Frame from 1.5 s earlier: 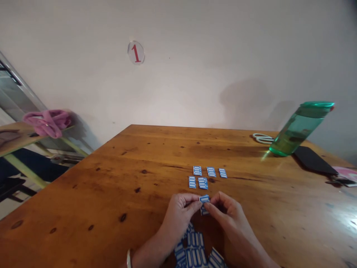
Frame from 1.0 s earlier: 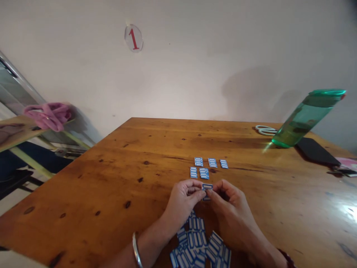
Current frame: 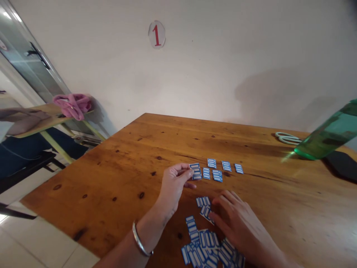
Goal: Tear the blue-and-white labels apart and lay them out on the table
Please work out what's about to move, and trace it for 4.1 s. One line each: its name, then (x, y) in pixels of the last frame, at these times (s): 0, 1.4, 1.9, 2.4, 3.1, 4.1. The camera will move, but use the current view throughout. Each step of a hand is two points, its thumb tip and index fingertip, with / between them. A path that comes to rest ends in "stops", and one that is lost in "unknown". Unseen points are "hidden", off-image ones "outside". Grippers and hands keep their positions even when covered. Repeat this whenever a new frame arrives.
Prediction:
small stack of blue-and-white labels: (196, 171) (198, 175) (202, 179) (216, 191) (218, 191) (218, 189)
blue-and-white label piece: (207, 214) (208, 205) (206, 202) (220, 194) hidden hidden
left hand: (196, 171)/(195, 170) (200, 174)/(199, 175) (203, 177)/(202, 179) (215, 189)/(216, 192) (219, 192)/(219, 193) (221, 191)/(220, 191)
right hand: (212, 211)/(212, 211) (214, 206)/(211, 211) (210, 210)/(207, 220) (224, 192)/(224, 198) (221, 193)/(227, 206) (221, 193)/(225, 205)

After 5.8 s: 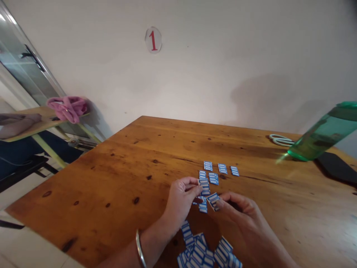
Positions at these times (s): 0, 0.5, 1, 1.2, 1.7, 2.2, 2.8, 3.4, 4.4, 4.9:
small stack of blue-and-white labels: (204, 187) (212, 195) (214, 195) (215, 196) (197, 178) (197, 178) (198, 180) (211, 195) (217, 203) (217, 204)
blue-and-white label piece: hidden hidden hidden hidden (200, 241) (200, 243) (199, 227) (213, 203) (218, 206) hidden
left hand: (205, 186)/(205, 188) (215, 197)/(214, 197) (218, 199)/(217, 197) (218, 199)/(218, 197) (199, 180)/(198, 180) (199, 179)/(197, 179) (200, 180)/(198, 181) (215, 198)/(213, 199) (224, 204)/(221, 205) (226, 207)/(221, 209)
right hand: (216, 202)/(216, 209) (216, 196)/(222, 206) (216, 197)/(222, 208) (216, 197)/(222, 208) (209, 216)/(207, 222) (208, 239)/(200, 242) (208, 225)/(203, 224) (216, 196)/(217, 197) (219, 198)/(221, 201) (219, 197)/(222, 204)

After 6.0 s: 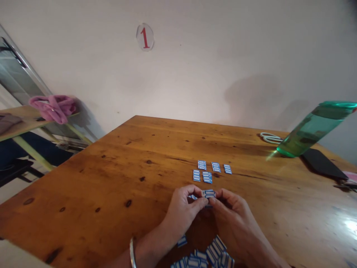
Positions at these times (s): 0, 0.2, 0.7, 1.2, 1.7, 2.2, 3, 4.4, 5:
small stack of blue-and-white labels: (209, 196) (208, 197) (211, 200) (214, 201) (214, 204) (214, 205) (213, 207) (211, 198) (209, 205)
left hand: (210, 199)/(206, 203) (209, 198)/(202, 203) (216, 200)/(206, 204) (214, 201)/(209, 204) (214, 202)/(208, 206) (215, 204)/(210, 208) (215, 204)/(210, 208) (185, 206)/(197, 215) (190, 204)/(201, 191)
right hand: (209, 199)/(209, 202) (208, 200)/(210, 202) (213, 198)/(209, 200) (214, 198)/(212, 200) (213, 200)/(214, 206) (214, 201)/(215, 206) (214, 203)/(213, 206) (212, 199)/(214, 208) (212, 206)/(209, 212)

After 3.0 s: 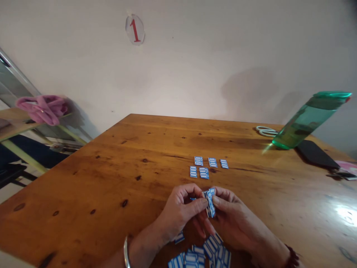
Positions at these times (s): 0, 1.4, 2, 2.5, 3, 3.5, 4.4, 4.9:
small stack of blue-and-white labels: (209, 203) (207, 194) (206, 200) (207, 197) (206, 196) stops
left hand: (210, 200)/(205, 204) (182, 203)/(194, 211) (187, 201)/(197, 187) (191, 213)/(196, 187) (193, 216)/(194, 187) (196, 227)/(195, 192) (193, 212)/(191, 182) (203, 193)/(202, 196)
right hand: (210, 199)/(209, 201) (209, 195)/(211, 204) (209, 201)/(206, 207) (210, 200)/(204, 200) (210, 198)/(205, 202) (207, 196)/(205, 202) (208, 195)/(205, 201) (201, 198)/(202, 202)

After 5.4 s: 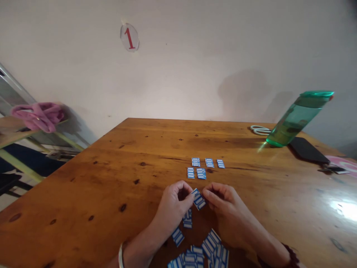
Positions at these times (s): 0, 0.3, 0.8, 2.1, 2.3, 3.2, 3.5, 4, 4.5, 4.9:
small stack of blue-and-white labels: (199, 199) (197, 199) (213, 182) (211, 173) stops
left hand: (195, 196)/(193, 199) (194, 196)/(195, 201) (188, 187)/(191, 186) (184, 186)/(190, 189) (184, 187)/(190, 190) (182, 185)/(188, 189) (182, 185)/(188, 188) (185, 183)/(191, 165) (189, 179)/(199, 162) (189, 182)/(198, 166)
right hand: (201, 192)/(204, 202) (201, 197)/(201, 203) (216, 182)/(218, 188) (218, 173)/(217, 179) (218, 174)/(217, 180) (219, 174)/(216, 177) (219, 173)/(216, 176) (222, 172)/(217, 168) (212, 175)/(202, 170) (210, 176)/(200, 174)

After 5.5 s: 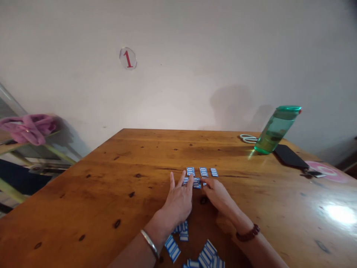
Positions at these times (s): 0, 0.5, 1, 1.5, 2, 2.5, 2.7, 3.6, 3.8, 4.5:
loose pile of blue-and-white labels: (206, 258) (206, 258) (206, 258) (206, 258) (206, 258) (206, 258) (206, 258) (199, 261) (198, 254) (197, 257)
left hand: (186, 196)/(193, 177) (187, 197)/(195, 177) (186, 193)/(192, 174) (187, 194)/(193, 176) (186, 191)/(193, 173) (179, 173)/(185, 163) (180, 175)/(188, 166) outside outside (166, 241)/(171, 243)
right hand: (205, 186)/(197, 186) (205, 186)/(197, 186) (205, 185)/(197, 186) (205, 185)/(197, 187) (208, 182)/(199, 179) (219, 171)/(213, 171) (216, 170)/(210, 171) (204, 194)/(198, 197) (202, 196)/(196, 198) (205, 198)/(199, 199)

